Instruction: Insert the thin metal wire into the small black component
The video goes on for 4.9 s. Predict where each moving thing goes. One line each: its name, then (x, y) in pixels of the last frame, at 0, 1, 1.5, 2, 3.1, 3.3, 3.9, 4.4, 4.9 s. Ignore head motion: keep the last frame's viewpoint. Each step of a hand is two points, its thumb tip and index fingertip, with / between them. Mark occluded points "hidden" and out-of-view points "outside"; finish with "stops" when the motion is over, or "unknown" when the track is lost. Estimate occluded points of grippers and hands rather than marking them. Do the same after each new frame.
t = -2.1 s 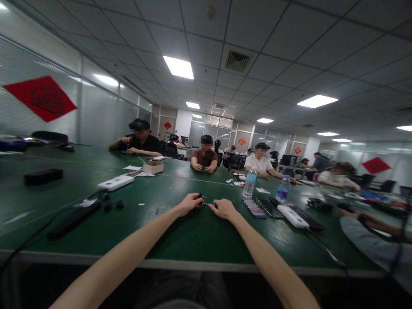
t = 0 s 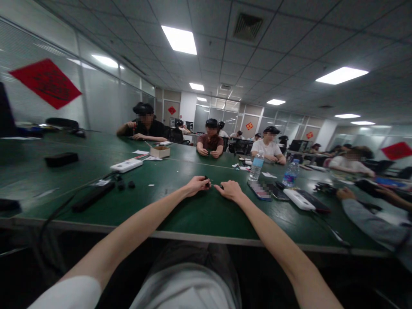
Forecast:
thin metal wire tool: (215, 185) (215, 184) (215, 185) (215, 185) (215, 185) (215, 185) (215, 187) (214, 187) (220, 179)
right hand: (215, 186)/(223, 189) (215, 186)/(223, 191) (215, 186)/(223, 190) (215, 186)/(223, 190) (215, 187)/(223, 191) (215, 187)/(223, 191) (214, 189)/(223, 192) (214, 188)/(224, 190) (220, 179)/(228, 185)

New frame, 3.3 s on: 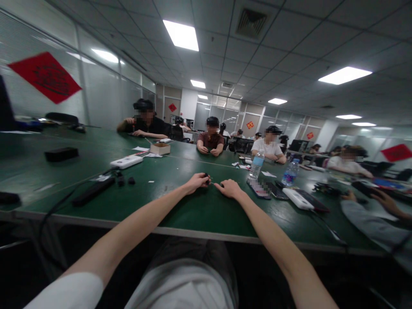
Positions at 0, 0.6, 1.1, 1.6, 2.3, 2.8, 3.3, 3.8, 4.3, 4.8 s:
thin metal wire tool: (214, 183) (214, 185) (214, 185) (220, 177) (214, 184) stops
right hand: (214, 185)/(222, 189) (214, 187)/(223, 190) (214, 186)/(224, 188) (220, 177)/(227, 184) (214, 186)/(223, 188) stops

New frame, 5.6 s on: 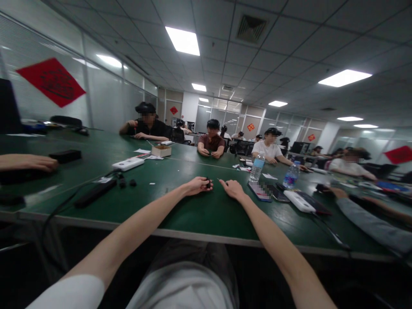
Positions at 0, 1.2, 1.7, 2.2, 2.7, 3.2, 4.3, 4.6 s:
left hand: (210, 182)/(212, 182) (210, 184)/(213, 179) (207, 177)/(210, 179) (209, 181)/(210, 177) (210, 182)/(210, 178) (210, 182)/(211, 179) (209, 179)/(210, 174) (208, 179)/(210, 173)
right hand: (220, 180)/(225, 188) (215, 182)/(221, 189) (215, 184)/(221, 190) stops

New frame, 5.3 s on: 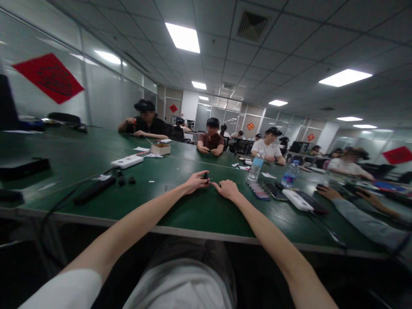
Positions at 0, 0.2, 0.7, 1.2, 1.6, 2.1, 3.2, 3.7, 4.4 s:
thin metal wire tool: (214, 183) (213, 182) (224, 177) (216, 184) (215, 184) (215, 184) hidden (209, 180) (208, 180)
left hand: (208, 181)/(209, 172) (208, 181)/(209, 172) (211, 184)/(212, 175) (209, 184)/(210, 172) (209, 184)/(209, 172) (209, 184)/(209, 172) (210, 182)/(211, 174) (203, 173)/(205, 174) (199, 167)/(203, 173)
right hand: (213, 184)/(221, 188) (213, 183)/(221, 187) (225, 176)/(229, 185) (214, 184)/(221, 189) stops

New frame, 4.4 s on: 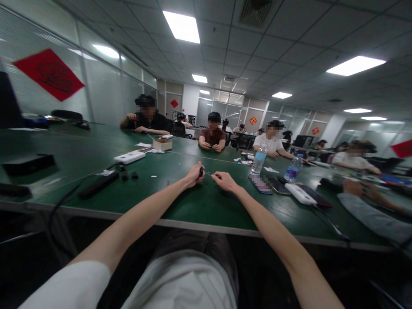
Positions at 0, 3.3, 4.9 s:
small black component: (202, 172) (205, 173) (212, 176)
thin metal wire tool: (210, 174) (218, 169) (214, 170)
right hand: (213, 176)/(213, 181) (216, 173)/(220, 171) (208, 171)/(211, 175)

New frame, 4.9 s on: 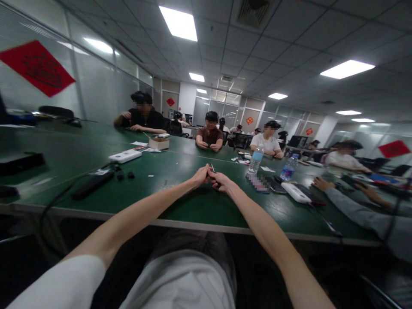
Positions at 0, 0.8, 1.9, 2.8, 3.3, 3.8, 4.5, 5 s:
small black component: (210, 175) (199, 172) (199, 171) (200, 173) (200, 173) (203, 174) stops
thin metal wire tool: (212, 169) (207, 175) (206, 174) (207, 176) (206, 176) (212, 173) stops
right hand: (207, 170)/(209, 175) (205, 178)/(211, 180) (205, 176)/(209, 181) (205, 179)/(209, 182) (205, 177)/(210, 180) (213, 174)/(217, 179) (209, 176)/(213, 180) (209, 176)/(213, 181)

